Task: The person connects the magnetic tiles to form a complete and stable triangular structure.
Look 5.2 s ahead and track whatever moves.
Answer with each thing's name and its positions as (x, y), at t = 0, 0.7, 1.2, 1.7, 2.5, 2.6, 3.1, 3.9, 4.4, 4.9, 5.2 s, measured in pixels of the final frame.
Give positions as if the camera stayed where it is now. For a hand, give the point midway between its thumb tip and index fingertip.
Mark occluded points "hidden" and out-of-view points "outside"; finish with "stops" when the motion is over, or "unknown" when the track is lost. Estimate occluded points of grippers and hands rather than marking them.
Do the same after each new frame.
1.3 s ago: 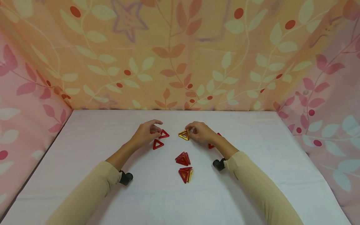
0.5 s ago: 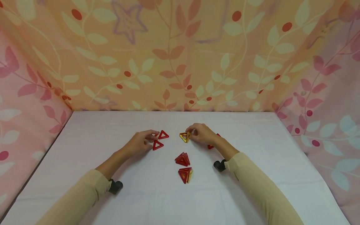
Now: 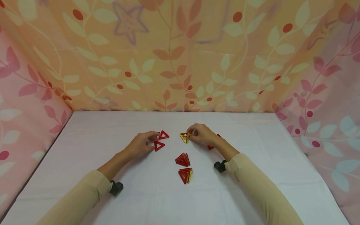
red triangle tile: (159, 146) (165, 144) (171, 143) (173, 142) (178, 139) (178, 139) (179, 139) (179, 138) stops
left hand: (157, 142) (164, 142) (169, 140) (172, 138) (176, 136) (176, 136) (175, 136) (177, 133) (180, 131) stops

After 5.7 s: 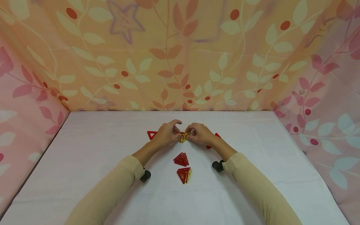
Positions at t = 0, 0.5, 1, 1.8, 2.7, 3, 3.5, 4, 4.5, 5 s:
joined yellow triangle tiles: (184, 137) (184, 137) (184, 137) (182, 142) (181, 146) stops
red triangle tile: (181, 137) (182, 137) (181, 137) (179, 142) (178, 145) stops
left hand: (181, 130) (182, 131) (181, 133) (179, 138) (179, 142) (179, 142) (172, 137) (158, 129) (160, 129) (162, 129)
right hand: (185, 136) (185, 136) (185, 136) (183, 141) (183, 144) (183, 145) (189, 142) (206, 140) (211, 144) (210, 145)

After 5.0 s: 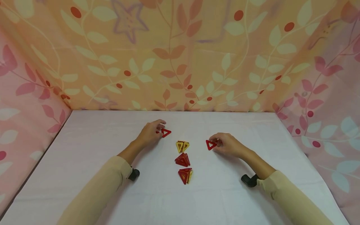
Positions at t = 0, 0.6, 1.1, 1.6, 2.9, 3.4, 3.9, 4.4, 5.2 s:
red triangle tile: (166, 133) (166, 133) (167, 133) (170, 133) (179, 134) stops
red triangle tile: (210, 144) (208, 144) (202, 142) (197, 140) (189, 135) (187, 135) stops
left hand: (164, 129) (164, 130) (166, 130) (170, 131) (178, 132) stops
right hand: (211, 146) (208, 145) (202, 143) (196, 141) (189, 136) (187, 136) stops

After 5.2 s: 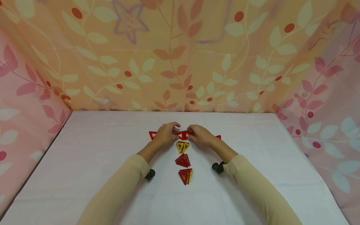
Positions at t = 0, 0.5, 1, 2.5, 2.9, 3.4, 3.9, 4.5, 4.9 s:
red triangle tile: (152, 134) (152, 134) (152, 134) (152, 134) (154, 135) (160, 135) (163, 134) (167, 133) (169, 132)
left hand: (179, 133) (179, 133) (179, 133) (150, 128) (150, 130) (156, 130) (161, 130) (164, 130) (167, 129)

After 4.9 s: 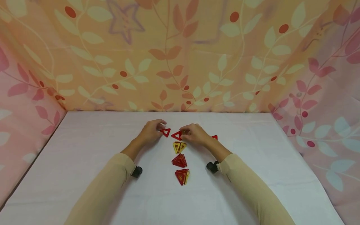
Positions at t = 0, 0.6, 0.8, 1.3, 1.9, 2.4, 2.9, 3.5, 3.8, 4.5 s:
red triangle tile: (166, 133) (169, 131) (169, 131) (170, 131) (172, 131) (173, 131) (173, 131) (173, 130) (174, 130) (176, 131)
left hand: (163, 129) (166, 128) (166, 128) (167, 128) (168, 128) (170, 128) (170, 127) (170, 126) (171, 126) (175, 127)

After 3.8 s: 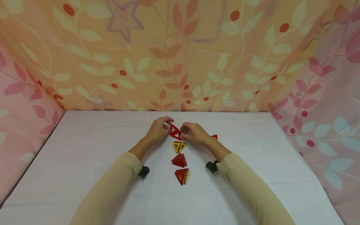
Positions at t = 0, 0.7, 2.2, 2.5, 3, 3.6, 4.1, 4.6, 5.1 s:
left hand: (171, 125) (174, 126) (176, 129) stops
right hand: (179, 135) (179, 135) (179, 134) (179, 134) (179, 133) (180, 132) (180, 131) (189, 127) (213, 133)

